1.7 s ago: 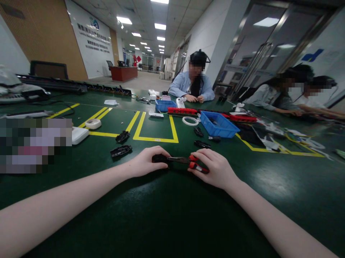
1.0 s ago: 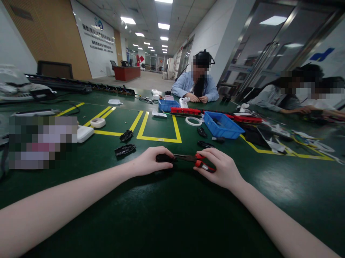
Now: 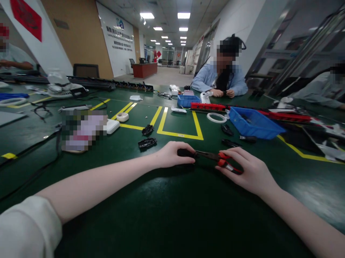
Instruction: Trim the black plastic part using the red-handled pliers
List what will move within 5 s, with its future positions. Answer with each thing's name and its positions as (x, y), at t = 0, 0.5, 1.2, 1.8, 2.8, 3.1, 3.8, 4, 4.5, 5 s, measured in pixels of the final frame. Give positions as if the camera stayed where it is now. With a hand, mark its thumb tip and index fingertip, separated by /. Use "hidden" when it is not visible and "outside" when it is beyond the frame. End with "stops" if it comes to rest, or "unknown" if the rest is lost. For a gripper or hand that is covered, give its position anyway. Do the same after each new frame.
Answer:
red-handled pliers: (219, 158) (217, 159) (217, 158) (219, 156) (218, 156) (218, 157) (216, 160) (214, 164) (216, 160) (215, 160)
left hand: (195, 161)/(197, 155) (194, 160)/(196, 154) (193, 158)/(196, 151) (192, 160)/(199, 147) (186, 156)/(193, 158) (183, 152)/(190, 157) (178, 148)/(189, 147) (183, 151)/(191, 149) (187, 154)/(188, 157) (184, 155)/(187, 157)

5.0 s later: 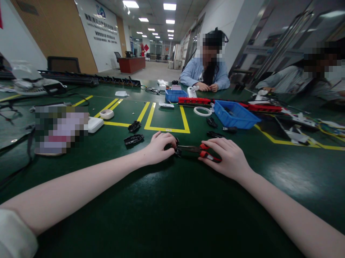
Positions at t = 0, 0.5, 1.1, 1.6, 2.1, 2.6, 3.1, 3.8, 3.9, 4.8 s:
left hand: (172, 148)/(175, 150) (172, 149)/(180, 150) (180, 157)/(179, 151) (180, 152)/(180, 152) (178, 150)/(180, 153) (179, 149)/(180, 150) (178, 149)/(179, 149) (178, 148)/(178, 151) (178, 148)/(176, 151) (181, 158)/(178, 153)
right hand: (202, 156)/(203, 144) (201, 157)/(203, 144) (200, 159)/(200, 146) (199, 161)/(198, 148) (199, 161)/(198, 149) (200, 160)/(199, 147) (200, 159)/(199, 147) (199, 159)/(200, 147) (199, 160)/(200, 147) (200, 161)/(199, 151)

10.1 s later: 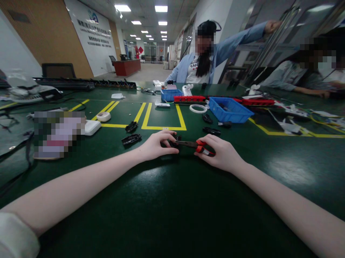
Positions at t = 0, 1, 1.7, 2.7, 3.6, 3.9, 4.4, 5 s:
left hand: (177, 151)/(175, 145) (177, 151)/(176, 144) (177, 149)/(181, 143) (172, 143)/(175, 145) stops

